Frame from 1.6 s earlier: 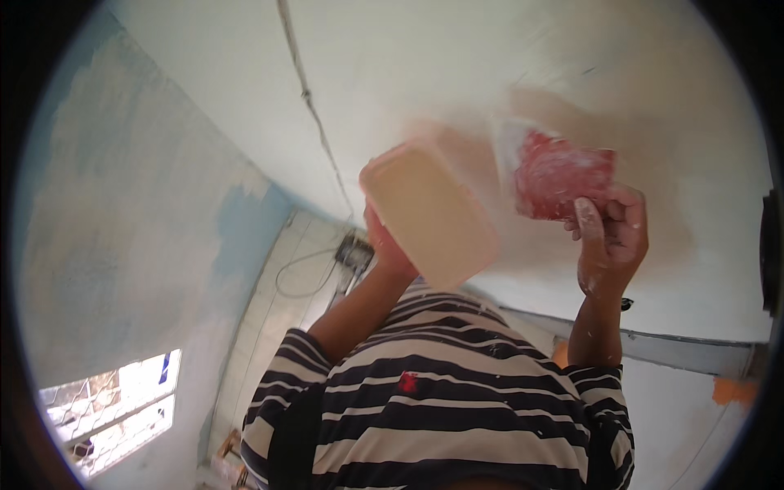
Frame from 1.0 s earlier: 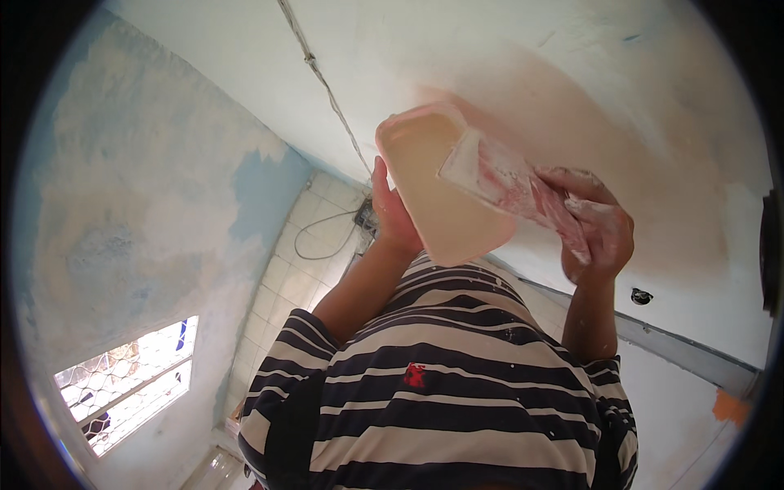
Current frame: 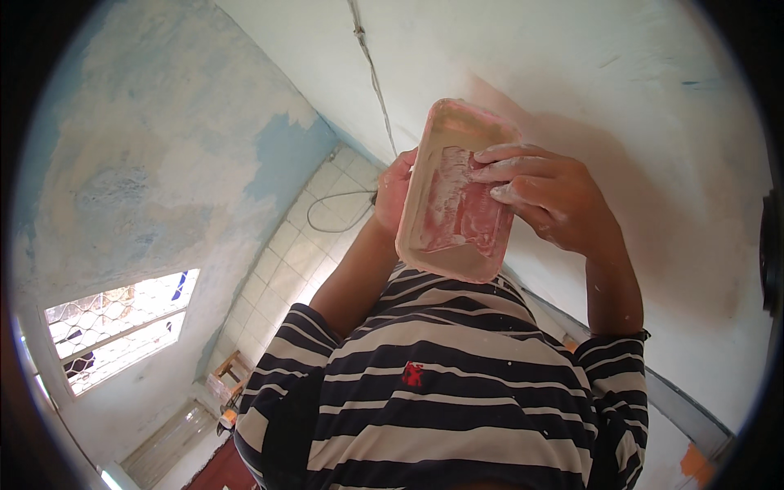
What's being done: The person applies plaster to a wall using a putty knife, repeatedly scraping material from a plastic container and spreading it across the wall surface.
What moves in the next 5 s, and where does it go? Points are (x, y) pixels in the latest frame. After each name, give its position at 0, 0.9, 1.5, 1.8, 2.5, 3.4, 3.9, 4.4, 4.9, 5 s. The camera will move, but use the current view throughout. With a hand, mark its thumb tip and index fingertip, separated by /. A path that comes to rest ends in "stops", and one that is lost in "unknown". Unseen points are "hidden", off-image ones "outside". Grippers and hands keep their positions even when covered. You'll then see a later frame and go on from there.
pink plastic plaster container: (456, 191) (443, 192) (421, 186) (448, 182) (457, 187) (454, 188) stops
red putty knife: (463, 202) (451, 205) (456, 201) (584, 165) hidden hidden hidden hidden hidden hidden
left hand: (411, 152)/(448, 148) (403, 145)/(440, 154) (378, 153)/(407, 154) (399, 143)/(438, 142) (419, 152)/(458, 156) (420, 154)/(465, 155) (420, 157)/(458, 159) unknown
right hand: (500, 202)/(511, 197) (499, 209)/(511, 207) (516, 216)/(531, 218) (659, 223)/(684, 244) unknown

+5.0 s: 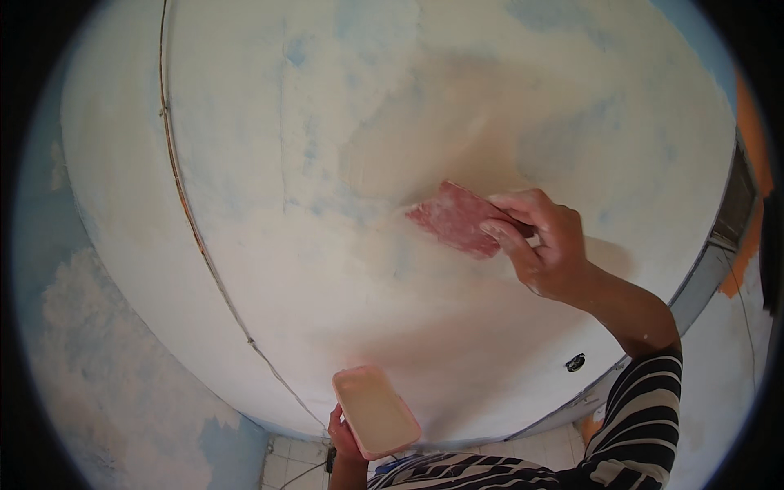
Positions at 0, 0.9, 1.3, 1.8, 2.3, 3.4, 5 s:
red putty knife: (458, 218) (584, 116) (597, 118) (579, 142) (490, 200) (595, 53) (496, 59)
right hand: (515, 197)/(520, 174) (616, 125)/(622, 112) (629, 129)/(635, 117) (612, 153)/(621, 139) (522, 208)/(527, 184) (622, 71)/(627, 55) (533, 63)/(540, 44)

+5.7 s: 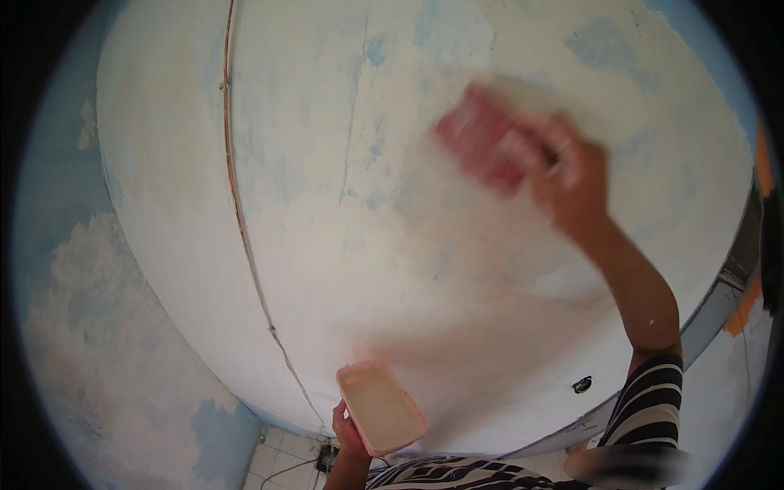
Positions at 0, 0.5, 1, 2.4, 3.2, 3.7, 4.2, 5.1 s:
pink plastic plaster container: hidden hidden (380, 405) (402, 401) (409, 402) (406, 403) (395, 405) (384, 412)
red putty knife: (483, 137) (547, 112) (604, 71) (616, 218) (607, 210) (585, 238) (623, 218) (581, 278)
right hand: (514, 140)/(522, 125) (584, 121)/(586, 107) (638, 88)/(640, 73) (645, 232)/(654, 220) (632, 226)/(643, 209) (634, 241)/(642, 226) (635, 242)/(648, 227) (619, 284)/(626, 270)

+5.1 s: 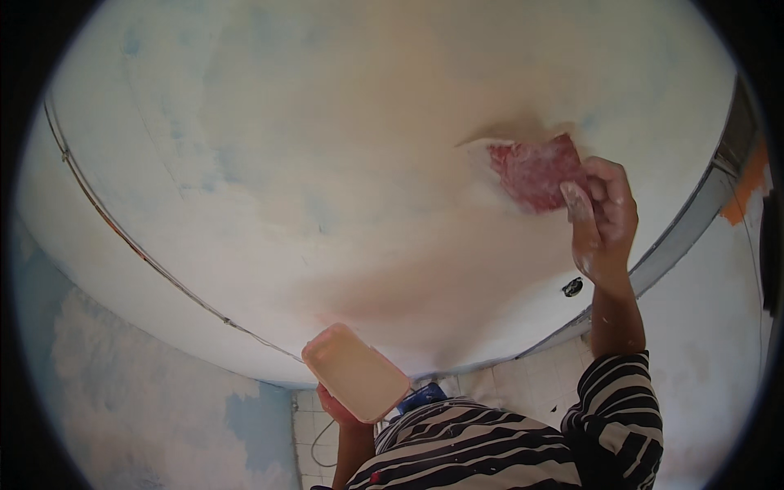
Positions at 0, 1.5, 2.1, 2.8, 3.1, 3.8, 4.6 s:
red putty knife: (532, 171) (356, 370) (362, 357) (355, 376) (354, 374) (354, 369) (530, 168)
left hand: (321, 378)/(356, 348) (321, 357)/(345, 339) (322, 356)/(346, 343) (317, 361)/(344, 346) (325, 360)/(345, 343) (323, 360)/(345, 346) (316, 365)/(348, 335)
right hand: (593, 173)/(598, 152) (385, 358)/(379, 354) (396, 345)/(391, 336) (382, 364)/(376, 359) (380, 361)/(374, 359) (387, 357)/(381, 349) (572, 162)/(573, 151)

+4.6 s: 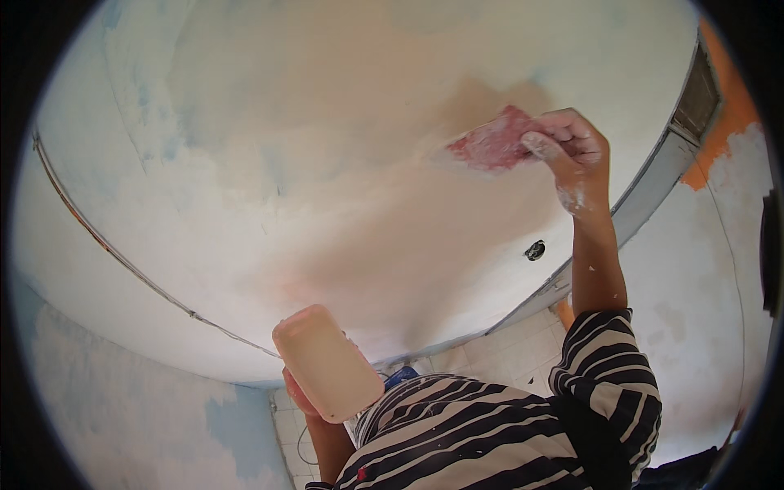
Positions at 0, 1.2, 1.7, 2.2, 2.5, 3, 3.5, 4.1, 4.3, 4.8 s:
pink plastic plaster container: (327, 364) (321, 362) (328, 363) (319, 356) (318, 354) (314, 356) (313, 352) (334, 342) (339, 338) (341, 332)
red putty knife: (490, 142) (465, 190) (539, 134) (579, 117) (558, 113) (545, 134) (456, 194) (564, 114) (462, 217) (479, 163)
left hand: (286, 360)/(315, 326) (279, 367)/(305, 332) (284, 369)/(311, 330) (282, 369)/(308, 327) (283, 369)/(307, 324) (280, 369)/(302, 326) (280, 366)/(299, 321) (297, 356)/(316, 314) (303, 355)/(320, 316) (311, 347)/(333, 306)
right hand: (532, 135)/(532, 125) (526, 182)/(525, 169) (572, 159)/(575, 149) (592, 148)/(597, 142) (585, 139)/(589, 129) (575, 152)/(579, 141) (528, 189)/(532, 178) (579, 149)/(590, 142) (504, 206)/(509, 190) (531, 167)/(536, 152)

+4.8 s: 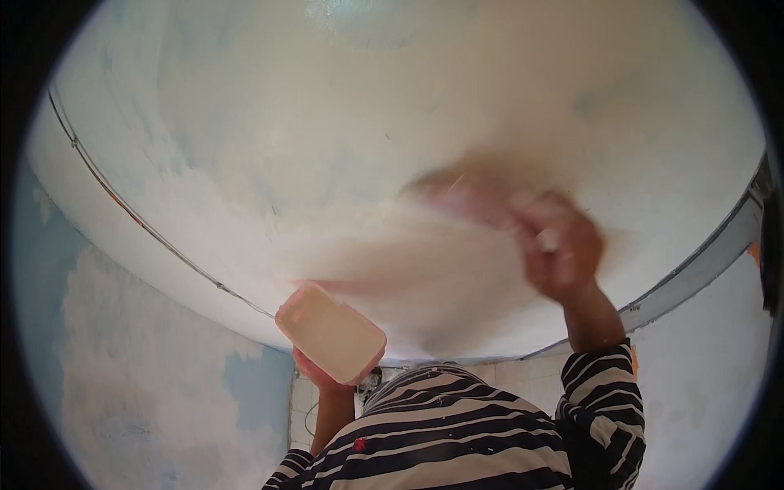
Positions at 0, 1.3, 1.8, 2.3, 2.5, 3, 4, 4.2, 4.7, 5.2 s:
pink plastic plaster container: (330, 332) (331, 333) (337, 330) (345, 324) (340, 322) (348, 322) (342, 343) (345, 334) (340, 332) (332, 335)
red putty knife: (469, 201) (467, 188) (471, 204) (347, 321) (338, 327) (342, 326) (409, 243) (414, 187) (431, 199) (554, 157)
left hand: (298, 338)/(330, 306) (295, 338)/(327, 308) (297, 340)/(319, 310) (311, 314)/(325, 297) (304, 309)/(321, 294) (312, 305)/(329, 289) (304, 336)/(324, 321) (307, 323)/(331, 309) (301, 326)/(323, 311) (296, 327)/(316, 313)
right hand: (541, 214)/(549, 196) (513, 217)/(524, 204) (497, 225)/(504, 212) (371, 299)/(370, 291) (360, 308)/(357, 305) (361, 312)/(359, 306) (425, 249)/(432, 248) (456, 194)/(464, 180) (485, 210)/(490, 198) (561, 200)/(580, 194)

